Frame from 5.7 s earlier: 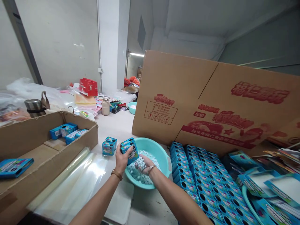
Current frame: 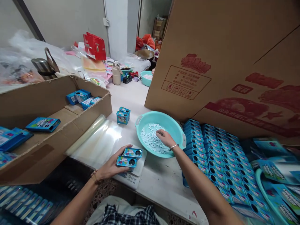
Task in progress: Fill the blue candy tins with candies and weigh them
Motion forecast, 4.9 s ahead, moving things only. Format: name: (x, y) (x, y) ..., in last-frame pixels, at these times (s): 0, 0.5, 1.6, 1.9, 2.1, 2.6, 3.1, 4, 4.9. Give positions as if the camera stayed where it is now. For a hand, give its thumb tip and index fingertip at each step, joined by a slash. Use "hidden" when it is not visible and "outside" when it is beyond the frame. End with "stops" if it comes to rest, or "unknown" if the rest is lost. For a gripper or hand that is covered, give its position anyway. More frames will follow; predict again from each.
blue candy tin: (133, 153) (131, 156) (131, 156) (134, 156) (135, 155) (135, 155) (132, 156) (132, 156) (162, 130)
blue candy tin: (127, 162) (110, 166) (106, 144) stops
handful of white candies: hidden hidden (172, 137) (166, 138) (150, 142) (144, 146) (169, 140) hidden hidden
left hand: (127, 169)/(130, 147) (112, 172)/(115, 156) (126, 161)/(118, 144) (140, 159)/(141, 149) (140, 158)/(141, 150) (139, 158)/(141, 150) (117, 150)/(115, 140) (127, 162)/(125, 146) (162, 134)/(165, 123)
right hand: (156, 133)/(155, 133) (147, 146)/(149, 142) (176, 131)/(174, 132) (168, 130)/(167, 133) (156, 130)/(152, 136) (151, 133)/(147, 140) (170, 133)/(169, 137) (169, 128)/(170, 132) (170, 128)/(170, 127)

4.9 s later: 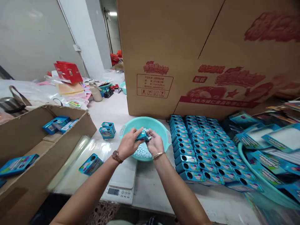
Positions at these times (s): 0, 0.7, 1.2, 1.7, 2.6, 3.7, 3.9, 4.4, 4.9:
blue candy tin: (142, 136) (136, 138) (136, 137) (122, 154) (123, 171) (124, 171) (124, 171) (124, 171) (121, 169)
left hand: (143, 140)/(144, 128) (137, 141)/(139, 128) (137, 141)/(139, 130) (122, 159)/(120, 149) (123, 176)/(123, 165) (93, 191)/(91, 171) (107, 183)/(104, 159) (120, 180)/(117, 157) (123, 176)/(121, 161)
right hand: (152, 131)/(151, 130) (146, 135)/(147, 132) (147, 134)/(147, 132) (148, 135)/(149, 131) (130, 148)/(132, 146) (165, 147)/(164, 144) (166, 147)/(166, 144) (157, 145)/(157, 142) (154, 147)/(153, 146)

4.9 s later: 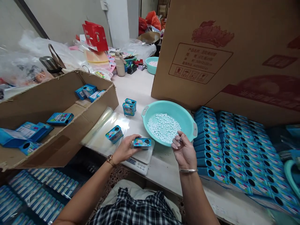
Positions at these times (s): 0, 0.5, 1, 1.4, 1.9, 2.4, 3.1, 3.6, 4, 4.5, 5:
blue candy tin: (142, 144) (142, 144) (142, 144) (144, 142) (160, 130) (146, 138) (139, 146) (139, 146) (136, 130) (126, 112) (125, 113)
left hand: (142, 150)/(142, 137) (136, 148)/(131, 126) (140, 151)/(136, 131) (146, 145)/(146, 137) (161, 135)/(163, 119) (144, 141)/(144, 131) (119, 149)/(119, 127) (140, 153)/(140, 131) (137, 133)/(138, 126) (126, 114)/(126, 104) (120, 137)/(119, 130)
right hand: (182, 134)/(179, 133) (183, 135)/(182, 133) (180, 128)/(178, 128) (168, 132)/(163, 128) (169, 128)/(166, 125) (165, 131)/(169, 127) (184, 138)/(187, 132) (189, 137)/(189, 133) (191, 138)/(192, 135) (190, 138)/(191, 135) (183, 131)/(183, 130)

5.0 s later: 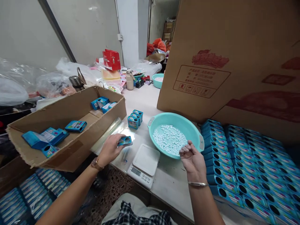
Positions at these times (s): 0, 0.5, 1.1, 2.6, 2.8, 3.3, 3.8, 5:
blue candy tin: (124, 142) (147, 155) (148, 156) (152, 152) (152, 152) (151, 153) (148, 154) (147, 156)
left hand: (127, 145)/(127, 138) (146, 160)/(150, 142) (155, 138)/(158, 131) (154, 160)/(155, 151) (154, 160)/(155, 151) (154, 159)/(156, 151) (148, 160)/(149, 144) (145, 161)/(144, 146)
right hand: (188, 142)/(188, 141) (157, 135)/(155, 133) (156, 140)/(156, 142) (165, 133)/(164, 138) (164, 134)/(163, 139) (163, 135)/(162, 139) (170, 133)/(171, 138) (172, 136)/(173, 135)

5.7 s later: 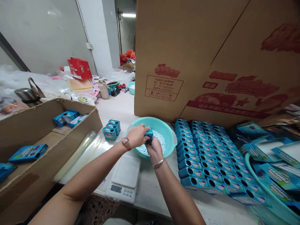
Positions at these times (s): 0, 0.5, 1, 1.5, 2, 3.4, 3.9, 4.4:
blue candy tin: (147, 135) (142, 136) (126, 153) (127, 158) (127, 161) (124, 164) (124, 164) (128, 164)
left hand: (149, 135)/(150, 128) (145, 138)/(145, 130) (124, 155)/(124, 146) (128, 162)/(129, 152) (126, 164)/(127, 154) (111, 168)/(112, 155) (115, 165)/(115, 148) (128, 173)/(135, 157)
right hand: (150, 130)/(151, 132) (150, 134)/(151, 132) (140, 140)/(142, 136) (138, 143)/(136, 140) (145, 141)/(145, 138) (133, 159)/(132, 154) (161, 145)/(159, 142) (152, 149)/(148, 148)

